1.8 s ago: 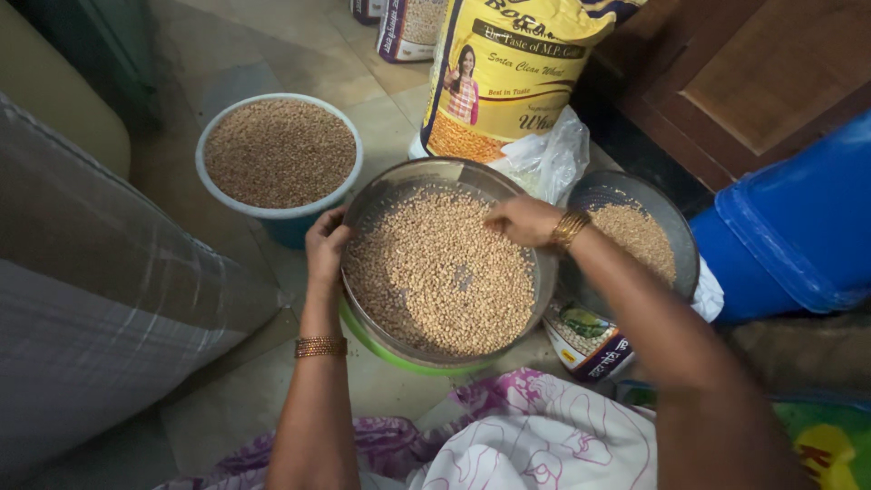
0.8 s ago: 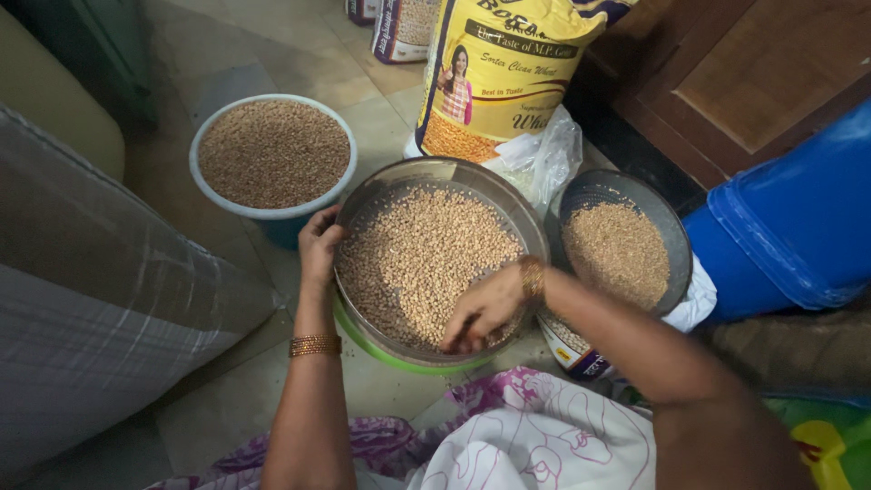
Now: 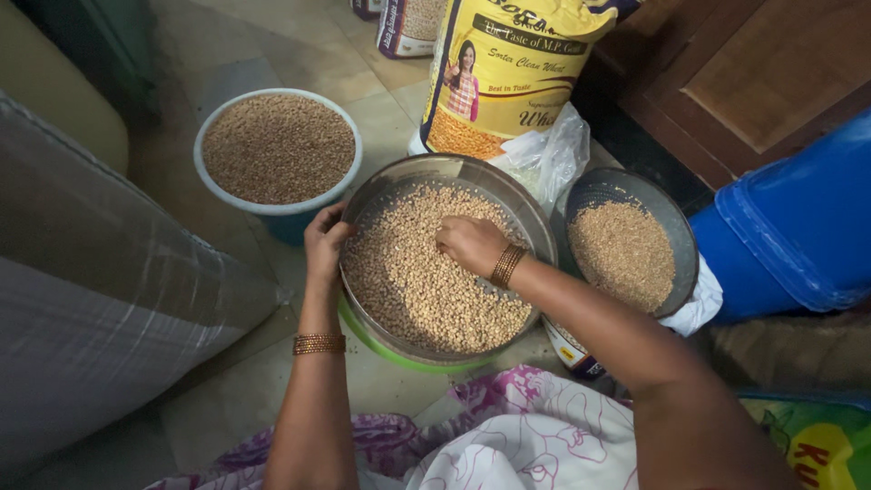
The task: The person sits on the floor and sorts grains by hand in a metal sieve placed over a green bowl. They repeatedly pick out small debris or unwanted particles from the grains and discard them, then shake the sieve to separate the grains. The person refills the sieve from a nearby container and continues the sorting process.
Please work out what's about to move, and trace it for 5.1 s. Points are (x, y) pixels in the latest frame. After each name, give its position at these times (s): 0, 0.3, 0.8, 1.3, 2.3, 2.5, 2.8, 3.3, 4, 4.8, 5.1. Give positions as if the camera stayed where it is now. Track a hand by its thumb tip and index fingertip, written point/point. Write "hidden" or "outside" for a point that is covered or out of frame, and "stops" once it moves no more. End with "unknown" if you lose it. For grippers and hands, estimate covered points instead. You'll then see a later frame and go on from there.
right hand: (441, 249)/(444, 248) (471, 204)/(468, 201) (519, 296)/(511, 315) (509, 217)/(489, 210) (451, 351)/(434, 355) (418, 279)/(418, 290) (496, 252)/(485, 265) (464, 342)/(459, 351) (460, 227)/(441, 211) (507, 196)/(503, 186) (488, 230)/(485, 225)

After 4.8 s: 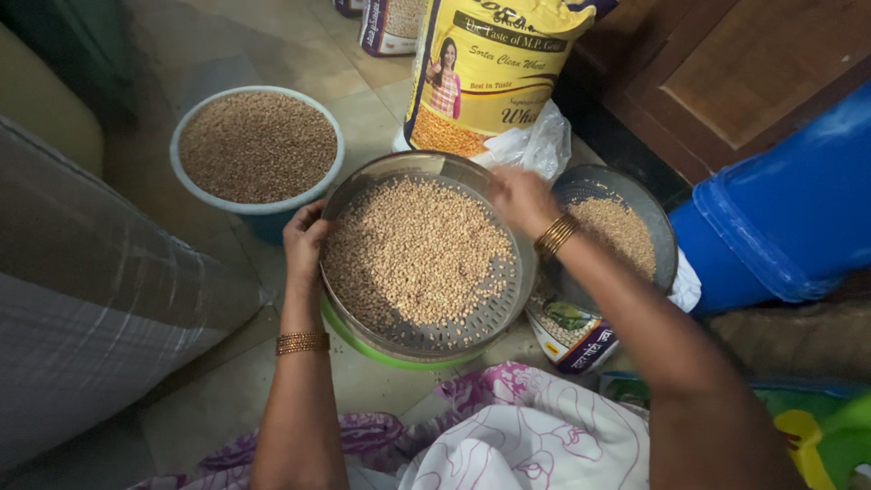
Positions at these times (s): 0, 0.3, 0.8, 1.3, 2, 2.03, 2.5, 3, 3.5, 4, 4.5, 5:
left hand: (330, 224)/(332, 203) (330, 223)/(331, 203) (332, 224)/(333, 203) (330, 224)/(332, 203) (334, 240)/(330, 218) (333, 242)/(328, 219) (325, 258)/(321, 231) (327, 240)/(323, 236) (342, 249)/(314, 223) (345, 244)/(315, 223) (344, 251)/(326, 230) (347, 254)/(327, 231)
right hand: (494, 193)/(490, 183) (475, 227)/(472, 222) (471, 227)/(468, 235) (549, 153)/(542, 100) (508, 216)/(509, 183) (507, 212)/(508, 182) (496, 231)/(497, 234) (500, 217)/(500, 213) (495, 247)/(495, 247) (501, 225)/(500, 222) (535, 206)/(543, 195) (513, 236)/(508, 239)

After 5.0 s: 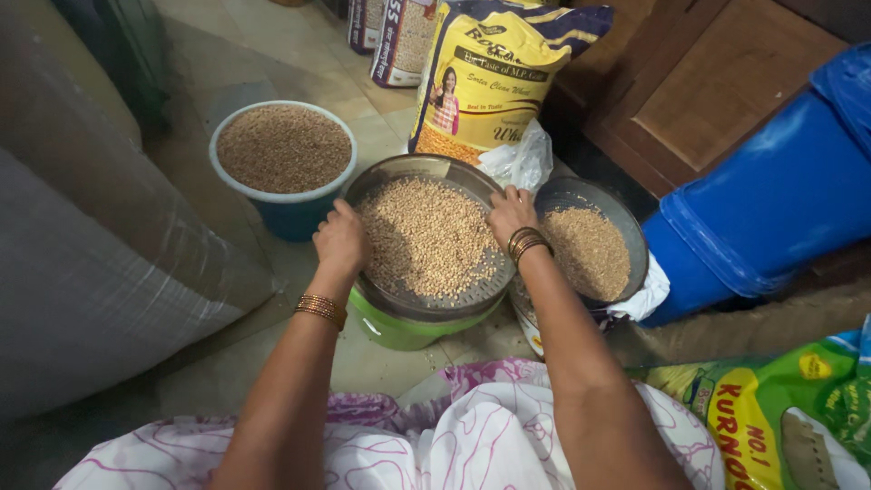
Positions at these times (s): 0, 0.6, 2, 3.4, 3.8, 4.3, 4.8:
left hand: (355, 232)/(340, 211) (357, 234)/(340, 208) (356, 232)/(343, 213) (366, 222)/(343, 204) (360, 222)/(354, 202) (358, 224)/(356, 202) (357, 225)/(343, 211)
right hand: (497, 222)/(492, 226) (495, 225)/(493, 224) (491, 221)/(492, 223) (488, 235)/(488, 234) (445, 214)/(435, 179) (440, 247)/(417, 208) (461, 268)/(453, 271)

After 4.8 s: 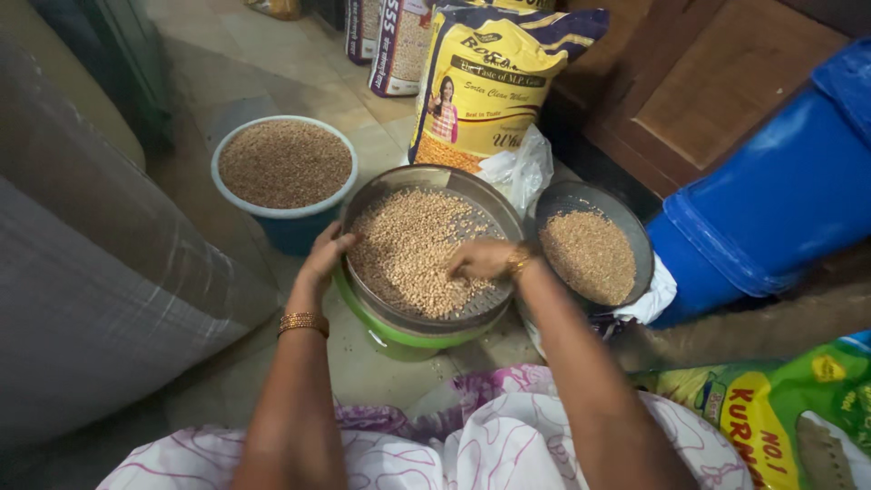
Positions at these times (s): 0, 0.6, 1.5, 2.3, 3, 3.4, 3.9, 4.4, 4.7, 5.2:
round metal sieve: (430, 248) (427, 241) (574, 164) (646, 188) (675, 213) (609, 150) (423, 159) (416, 187) (435, 197) (434, 173)
left hand: (354, 236)/(340, 222) (352, 233)/(350, 196) (629, 85)/(595, 44) (786, 166)/(772, 140) (814, 249)/(811, 224) (641, 154)/(647, 81) (314, 189)/(335, 189) (306, 207)/(332, 208) (332, 217)/(355, 216) (337, 212)/(358, 211)
right hand: (459, 276)/(451, 280) (509, 241)/(505, 231) (620, 228)/(607, 215) (590, 235)/(576, 220) (589, 229)/(575, 212) (577, 223)/(563, 206) (592, 158)/(556, 137) unknown

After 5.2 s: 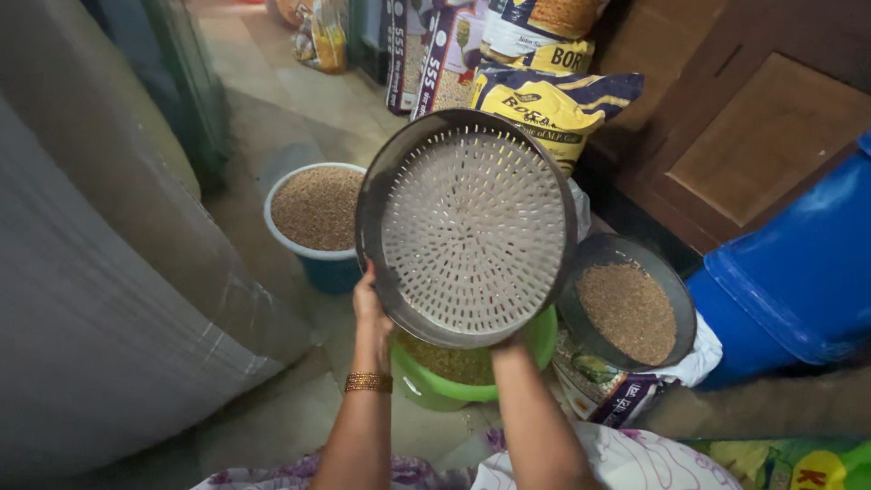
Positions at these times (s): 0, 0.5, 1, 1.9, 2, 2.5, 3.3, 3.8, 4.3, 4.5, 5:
round metal sieve: (465, 229) (459, 225) (497, 251) (484, 241) (483, 246) (497, 280) (506, 276) (478, 242) (489, 231) (529, 227) (671, 200)
left hand: (371, 263)/(391, 262) (368, 267)/(390, 266) (393, 265)/(411, 264) (381, 257)/(400, 262) (382, 257)/(402, 262) (395, 265)/(411, 271) (400, 258)/(415, 262) (378, 254)/(394, 262) (388, 249)/(399, 242) (434, 242)/(436, 236) (479, 259)/(473, 243)

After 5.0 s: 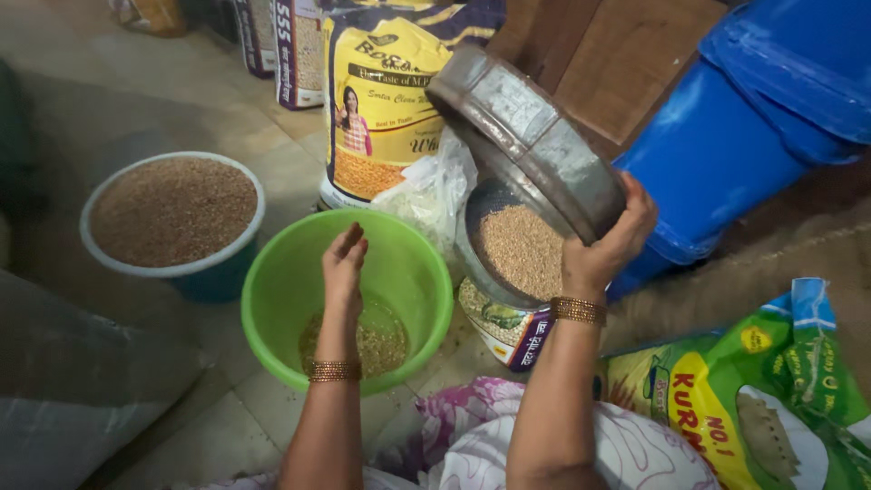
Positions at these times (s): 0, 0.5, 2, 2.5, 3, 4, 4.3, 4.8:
round metal sieve: (528, 147) (554, 144) (319, 314) (301, 294) (346, 252) (345, 254) (351, 251) (348, 265)
left hand: (362, 243)/(355, 225) (363, 240)/(356, 223) outside unknown
right hand: (572, 201)/(627, 178) (595, 224)/(658, 194) (263, 283)/(243, 241) (241, 309)/(228, 294) (373, 312)/(353, 304) (372, 316)/(347, 310) (379, 310)/(356, 306) (377, 329)/(355, 318)

